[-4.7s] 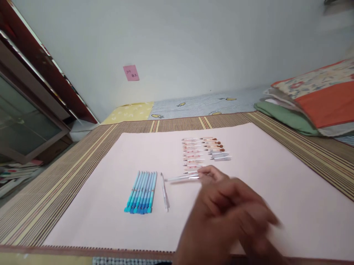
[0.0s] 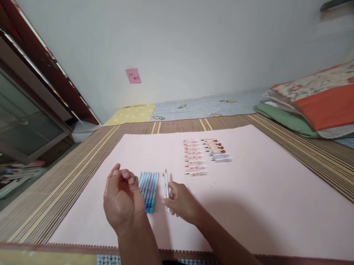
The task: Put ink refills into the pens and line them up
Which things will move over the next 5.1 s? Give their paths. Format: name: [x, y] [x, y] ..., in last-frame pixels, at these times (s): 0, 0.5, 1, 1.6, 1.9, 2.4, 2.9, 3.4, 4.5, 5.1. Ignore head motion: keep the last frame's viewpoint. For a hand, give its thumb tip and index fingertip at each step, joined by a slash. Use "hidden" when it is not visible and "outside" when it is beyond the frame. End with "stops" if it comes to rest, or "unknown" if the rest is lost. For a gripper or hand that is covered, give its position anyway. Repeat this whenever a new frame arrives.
white retractable pen: [167, 191] [159, 196] stops
white retractable pen: [165, 190] [167, 193] [180, 185] [205, 172] [213, 172] [216, 172] [215, 172] [218, 172] stops
left hand: [121, 169]/[119, 166] [123, 168]/[122, 166] [151, 162]/[151, 162] [190, 163]/[189, 164] [195, 165]/[193, 163] [201, 165]/[198, 165] [203, 167]/[200, 166] [200, 166]/[198, 164] [206, 171]/[203, 167] [206, 171]/[204, 168]
right hand: [165, 202]/[169, 197] [166, 207]/[162, 191] [188, 193]/[184, 191] [219, 173]/[214, 174] [233, 167]/[216, 168] [242, 167]/[220, 169] [237, 169]/[221, 170] [241, 168]/[219, 168] [241, 168]/[224, 170] [241, 168]/[222, 169]

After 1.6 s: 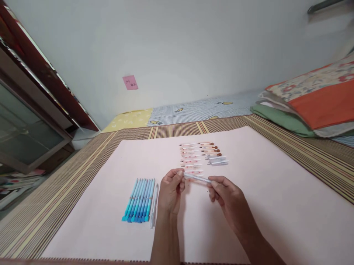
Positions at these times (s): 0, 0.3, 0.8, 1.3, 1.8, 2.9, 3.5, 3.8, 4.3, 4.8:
white retractable pen: [198, 178] [206, 178] [209, 178] [208, 177] [211, 178] [211, 178] [212, 178] [213, 178] [200, 180] [167, 199]
left hand: [183, 169]/[183, 170] [187, 171]/[186, 169] [193, 171]/[191, 171] [194, 173]/[193, 172] [192, 172]/[191, 170] [198, 177]/[196, 172] [198, 177]/[197, 174] [200, 178]/[198, 174] [183, 171]/[182, 165] [114, 179]/[113, 178]
right hand: [213, 179]/[208, 179] [226, 172]/[209, 174] [235, 172]/[213, 174] [231, 174]/[215, 175] [234, 172]/[212, 174] [234, 173]/[217, 175] [234, 173]/[216, 174] [237, 173]/[216, 174] [220, 186]/[213, 184] [169, 214]/[169, 210]

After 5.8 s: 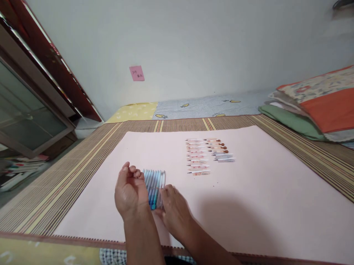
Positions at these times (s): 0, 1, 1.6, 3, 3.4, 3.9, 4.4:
white pen barrel: [226, 160] [226, 160] [226, 160] [229, 165] [228, 173] [228, 177] [228, 179]
thin white ink refill: hidden hidden hidden [226, 165] [226, 171] [228, 176] [228, 178]
left hand: [129, 165]/[128, 165] [132, 165]/[132, 163] [145, 162]/[143, 160] [162, 161]/[160, 159] [164, 161]/[162, 160] [171, 161]/[169, 160] [186, 164]/[183, 163]
right hand: [158, 212]/[158, 194] [162, 212]/[161, 196] [187, 193]/[183, 182] [233, 167]/[227, 163] [235, 176]/[226, 172] [239, 180]/[229, 177] [233, 180]/[229, 179]

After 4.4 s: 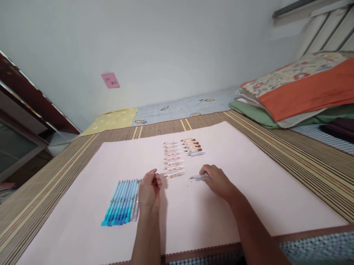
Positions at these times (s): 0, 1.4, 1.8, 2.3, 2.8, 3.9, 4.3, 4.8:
thin white ink refill: [201, 177] [202, 176] [201, 177] [204, 172] [205, 163] [192, 167] [193, 167] [195, 166]
left hand: [156, 171]/[155, 170] [176, 172]/[175, 170] [172, 168]/[174, 172] [171, 167]/[174, 172] [175, 171]/[174, 168] [184, 173]/[181, 168] stops
right hand: [206, 178]/[202, 178] [214, 173]/[210, 176] [213, 175]/[210, 177] [212, 176]/[212, 177] [214, 159]/[212, 159] [204, 160]/[200, 161] [206, 159]/[202, 160] [208, 157]/[205, 160]

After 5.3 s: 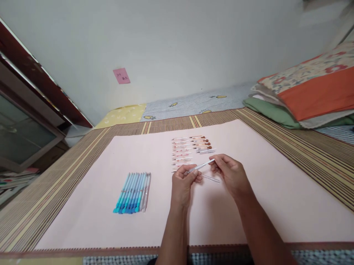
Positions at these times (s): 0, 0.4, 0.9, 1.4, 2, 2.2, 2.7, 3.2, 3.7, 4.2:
white pen barrel: [211, 179] [211, 179] [211, 179] [211, 179] [211, 179] [208, 177] [208, 172] [207, 170] [216, 155] [216, 155]
thin white ink refill: [201, 166] [207, 172] [206, 174] [205, 174] [194, 167] [186, 163] [189, 165] [189, 164] [200, 168] [205, 171]
translucent pen grip tip: [190, 172] [202, 179] [204, 188] [202, 188] hidden hidden hidden hidden hidden hidden
left hand: [199, 170]/[196, 167] [206, 177]/[207, 180] [206, 178]/[211, 185] [205, 177]/[212, 183] [196, 169]/[201, 174] [189, 165]/[193, 171] [195, 168]/[194, 173] [196, 169]/[196, 172] [204, 174]/[207, 177] [208, 175]/[210, 179]
right hand: [215, 156]/[211, 159] [212, 158]/[208, 162] [205, 159]/[206, 168] [206, 159]/[206, 167] [206, 165]/[203, 163] [211, 178]/[210, 175] [204, 174]/[205, 174] [200, 173]/[200, 170] [211, 156]/[210, 154] [211, 158]/[209, 154]

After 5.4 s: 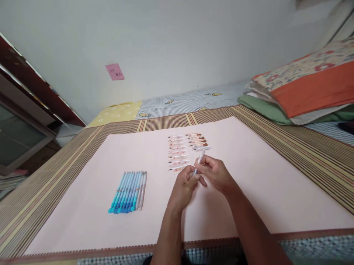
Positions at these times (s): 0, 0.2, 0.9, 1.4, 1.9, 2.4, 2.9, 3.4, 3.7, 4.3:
left hand: [203, 174]/[201, 174] [202, 170]/[202, 175] [201, 170]/[201, 175] [205, 175]/[205, 171] [207, 175]/[201, 171] [207, 175]/[199, 169] [209, 176]/[201, 168] [208, 176]/[202, 168] [209, 174]/[199, 170] [205, 175]/[205, 181]
right hand: [194, 164]/[200, 169] [192, 162]/[202, 167] [195, 167]/[201, 170] [197, 169]/[195, 170] [194, 169]/[192, 166] [193, 169]/[191, 167] [194, 164]/[193, 164] [196, 168]/[198, 171] [193, 168]/[203, 171] [198, 163]/[202, 169]

